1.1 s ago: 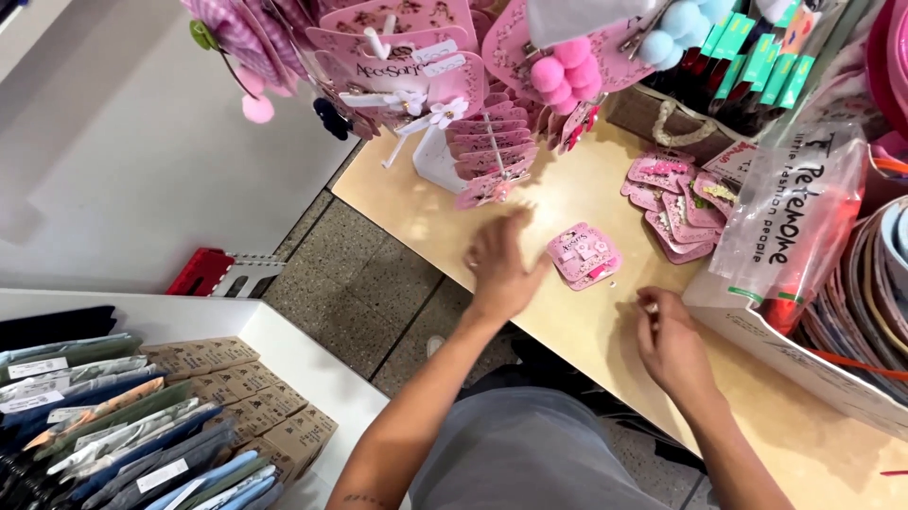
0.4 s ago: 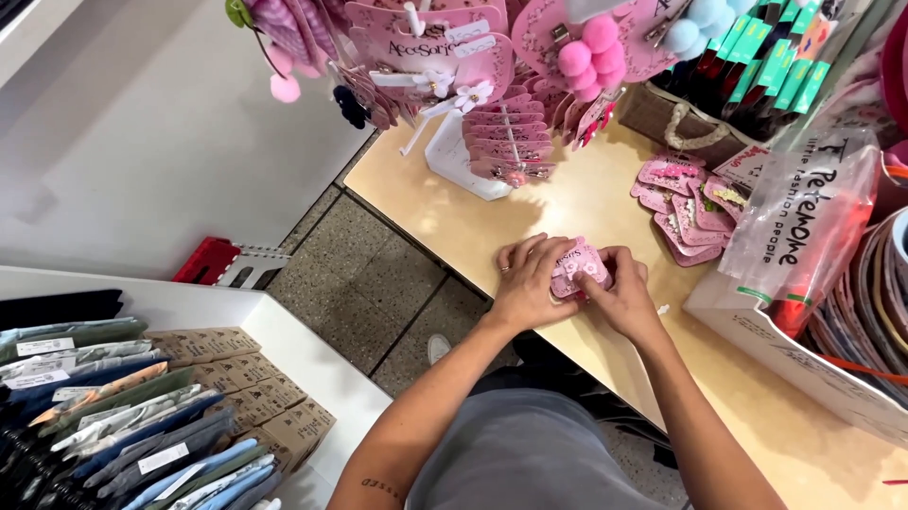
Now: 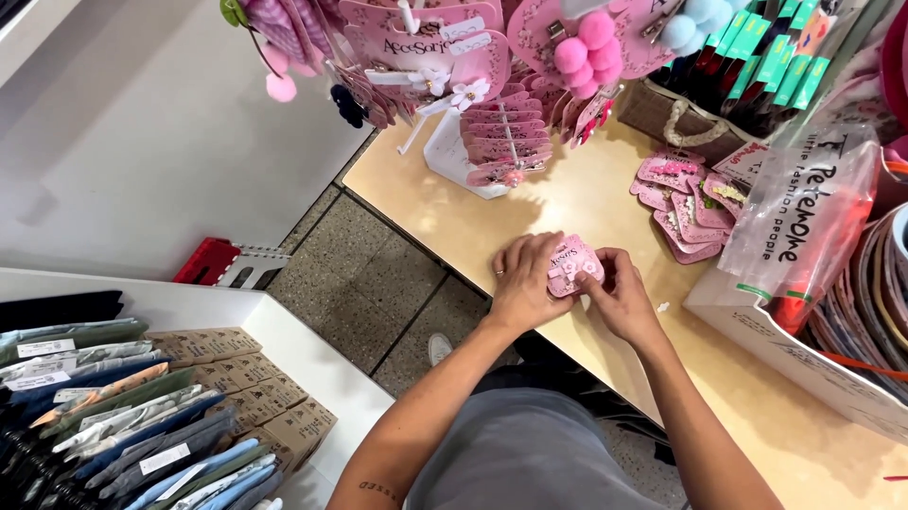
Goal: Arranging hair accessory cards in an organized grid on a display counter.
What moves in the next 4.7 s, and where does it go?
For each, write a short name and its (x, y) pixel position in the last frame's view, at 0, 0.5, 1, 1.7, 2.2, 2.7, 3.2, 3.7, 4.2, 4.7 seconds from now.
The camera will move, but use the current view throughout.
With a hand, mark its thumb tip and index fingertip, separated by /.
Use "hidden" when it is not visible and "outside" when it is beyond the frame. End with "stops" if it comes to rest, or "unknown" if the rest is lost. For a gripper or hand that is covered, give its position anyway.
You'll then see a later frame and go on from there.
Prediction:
pink card with pale pink clips: (573, 265) (571, 264) (565, 262) (514, 187) (537, 236) (554, 270) (544, 269) (570, 217) (556, 238) (508, 186)
pink card with peach clips: hidden hidden hidden hidden (495, 220) (522, 195) (511, 170) hidden hidden hidden
pink card with hot pink clips: hidden hidden hidden hidden hidden (518, 267) (509, 265) (515, 207) (510, 188) hidden
left hand: (570, 298)/(560, 233) (562, 293)/(563, 224) (573, 300)/(552, 207) (502, 200)/(489, 141) (516, 235)/(503, 197) (490, 193)/(504, 161) (471, 175)/(474, 142) (492, 205)/(494, 189) (481, 181)/(485, 153) (471, 190)/(470, 157)
right hand: (577, 276)/(595, 260) (570, 281)/(586, 265) (586, 270)/(592, 260) (544, 194)/(555, 149) (563, 244)/(570, 215) (571, 273)/(574, 249) (566, 274)/(569, 249) (585, 227)/(585, 211) (584, 243)/(588, 224) (533, 182)/(540, 155)

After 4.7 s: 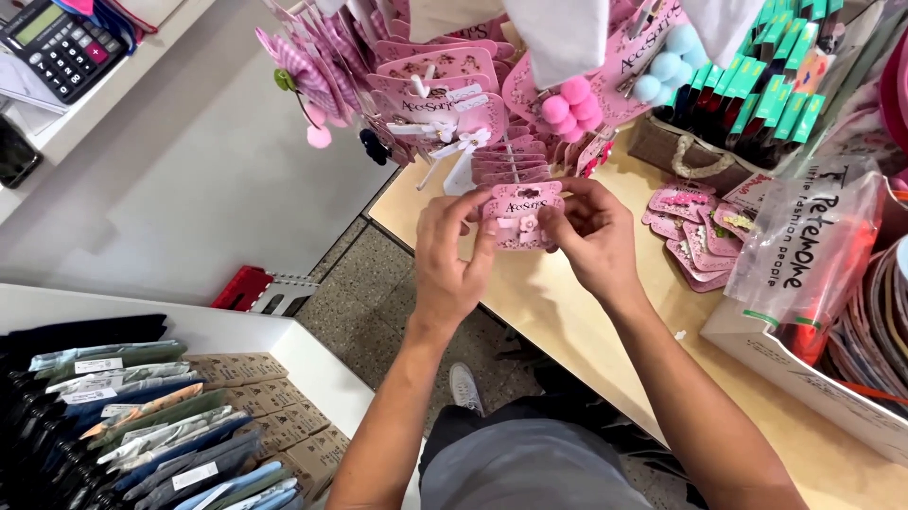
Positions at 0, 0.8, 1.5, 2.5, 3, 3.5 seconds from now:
pink card with pale pink clips: (522, 217) (607, 168) stops
pile of pink hair clip cards: (697, 234) (697, 234) (690, 225) (615, 281) (626, 289) (637, 292)
rotating hair accessory display stand: (472, 102) (472, 102) (479, 99) (496, 101) stops
left hand: (487, 220)/(485, 191) (446, 214)/(424, 190) (503, 245)/(496, 211) (566, 268)/(580, 240) (570, 309)/(550, 297) (609, 284)/(598, 249)
right hand: (545, 213)/(552, 188) (607, 269)/(618, 252) (644, 231)/(684, 193) (573, 311)/(582, 269) (642, 394)/(657, 352) outside/(773, 480)

